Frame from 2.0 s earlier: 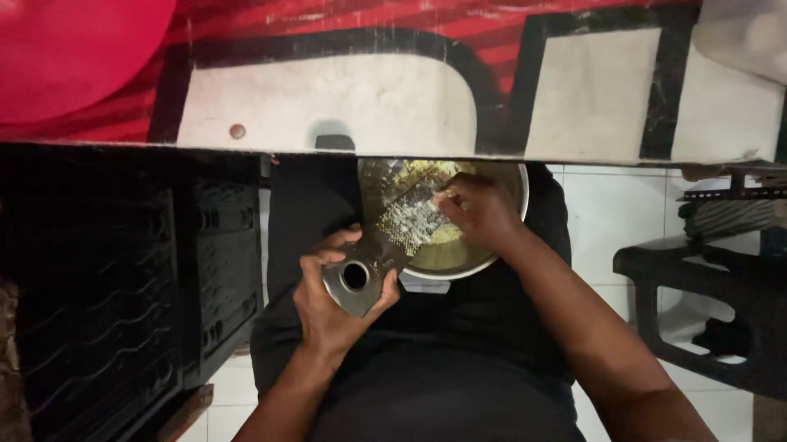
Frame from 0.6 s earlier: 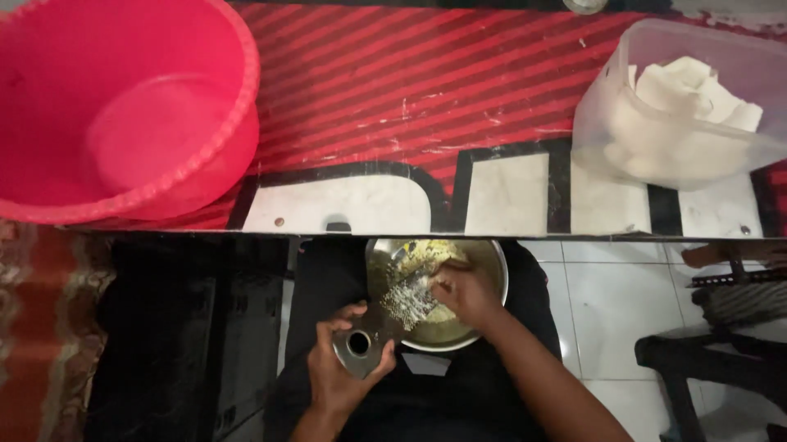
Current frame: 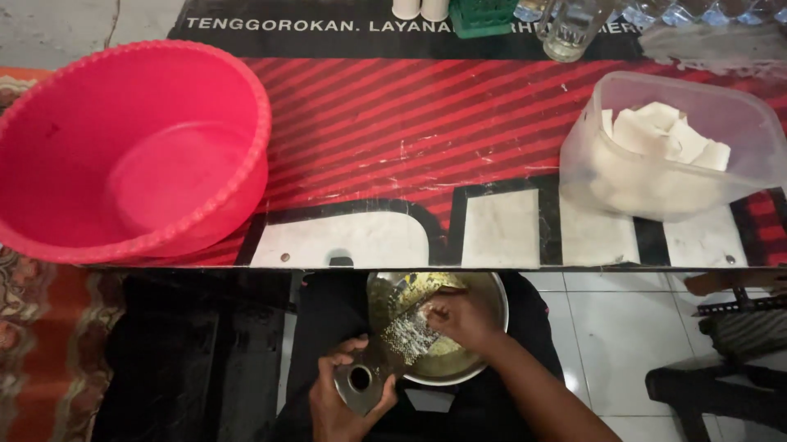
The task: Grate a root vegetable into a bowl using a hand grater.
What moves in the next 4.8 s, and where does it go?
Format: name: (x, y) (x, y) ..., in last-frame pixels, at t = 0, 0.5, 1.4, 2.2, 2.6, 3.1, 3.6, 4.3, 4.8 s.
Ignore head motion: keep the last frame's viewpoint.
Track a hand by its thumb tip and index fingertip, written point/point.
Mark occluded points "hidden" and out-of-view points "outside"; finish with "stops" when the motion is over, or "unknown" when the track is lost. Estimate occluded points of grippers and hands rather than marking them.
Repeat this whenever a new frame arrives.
small white root vegetable stub: (425, 314) (417, 318) (423, 318) (427, 310) (435, 309) (438, 325) (442, 323) (460, 317) (460, 287)
right hand: (426, 323)/(427, 320) (419, 328)/(417, 320) (422, 329)/(427, 315) (429, 316)/(428, 309) (435, 309)/(438, 300) (438, 328)/(441, 322) (444, 329)/(449, 322) (463, 326)/(463, 320) (468, 288)/(463, 280)

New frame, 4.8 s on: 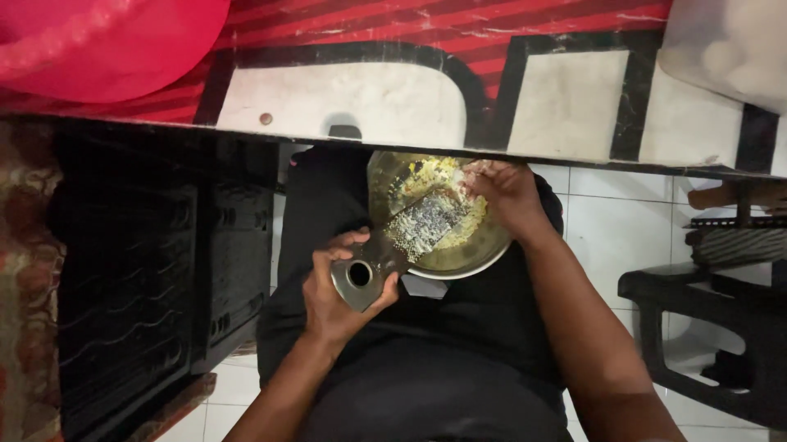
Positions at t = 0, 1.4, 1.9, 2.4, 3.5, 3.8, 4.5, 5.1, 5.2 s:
metal hand grater: (401, 241) (395, 245) (396, 241) (397, 242) (377, 260) (376, 257) (389, 258) (402, 256) (401, 255)
small white root vegetable stub: (464, 179) (443, 205) hidden hidden hidden hidden hidden hidden hidden
large white root vegetable slice: hidden hidden hidden hidden outside outside (558, 142) (472, 242) (459, 222)
left hand: (396, 274)/(348, 255) (396, 276)/(350, 254) (396, 276)/(351, 255) (398, 275)/(351, 255) (376, 289)/(328, 268) (372, 288)/(323, 268) (381, 290)/(333, 267) (400, 284)/(354, 263) (401, 283)/(354, 262)
right hand: (472, 182)/(468, 172) (448, 212)/(449, 200) (419, 169)/(419, 152) (433, 170)/(437, 158) outside outside unknown

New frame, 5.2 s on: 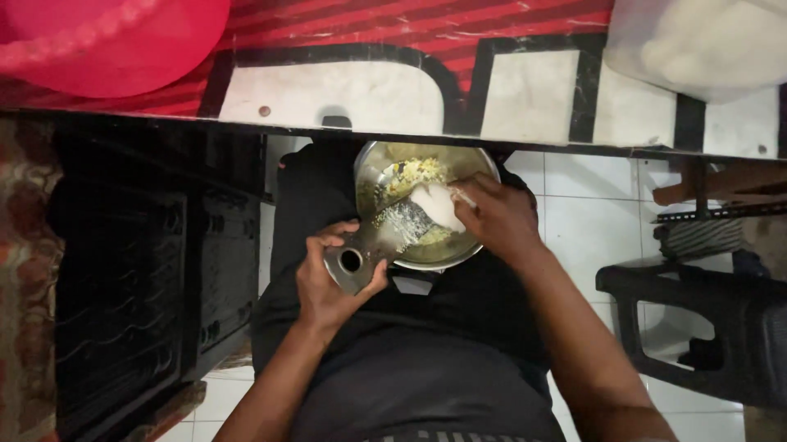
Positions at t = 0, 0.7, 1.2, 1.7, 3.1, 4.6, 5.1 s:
large white root vegetable slice: (438, 205) (430, 196) (423, 208) (428, 198) (431, 203) (427, 206) (414, 225)
right hand: (458, 202)/(457, 189) (434, 204)/(442, 178) (436, 213)/(435, 189) (440, 211)/(440, 189) (438, 211)/(439, 187) (440, 220)/(434, 193) (436, 243)/(426, 212)

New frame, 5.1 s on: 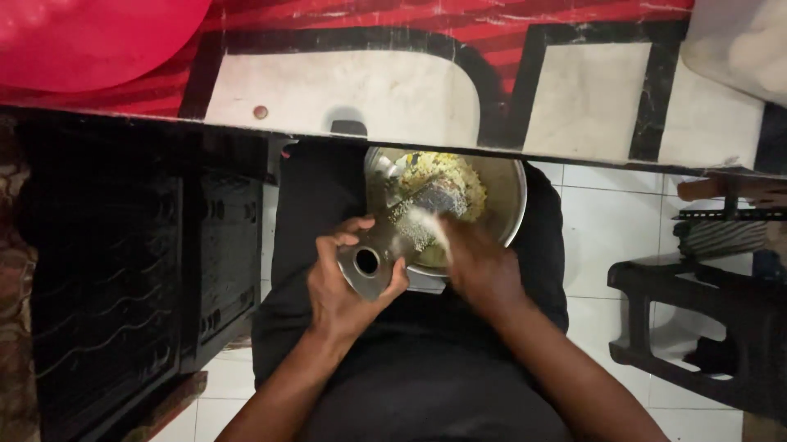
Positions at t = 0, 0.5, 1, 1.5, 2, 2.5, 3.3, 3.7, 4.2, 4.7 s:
large white root vegetable slice: (429, 226) (437, 206) (427, 211) (441, 193) (424, 216) (437, 205) (436, 205) (432, 218) (438, 199) (436, 215)
right hand: (452, 246)/(444, 214) (450, 228)/(446, 194) (445, 228)/(437, 199) (452, 219)/(451, 187) (438, 234)/(434, 198) (447, 228)/(445, 193) (451, 229)/(447, 194) (450, 241)/(442, 207) (450, 226)/(449, 194) (450, 231)/(447, 198)

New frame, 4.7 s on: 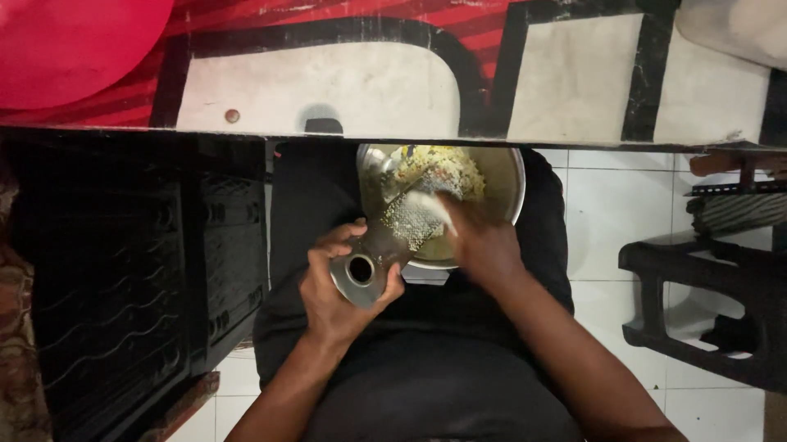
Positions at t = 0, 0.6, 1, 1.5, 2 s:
large white root vegetable slice: (432, 209) (435, 187) (439, 182) (432, 198) (433, 189)
left hand: (400, 264)/(347, 249) (402, 263)/(350, 250) (404, 267)/(350, 251) (425, 297)/(356, 255) (427, 294)/(359, 255)
right hand: (447, 224)/(442, 191) (450, 220)/(447, 181) (452, 212)/(448, 175) (449, 218)/(442, 188) (447, 214)/(443, 178)

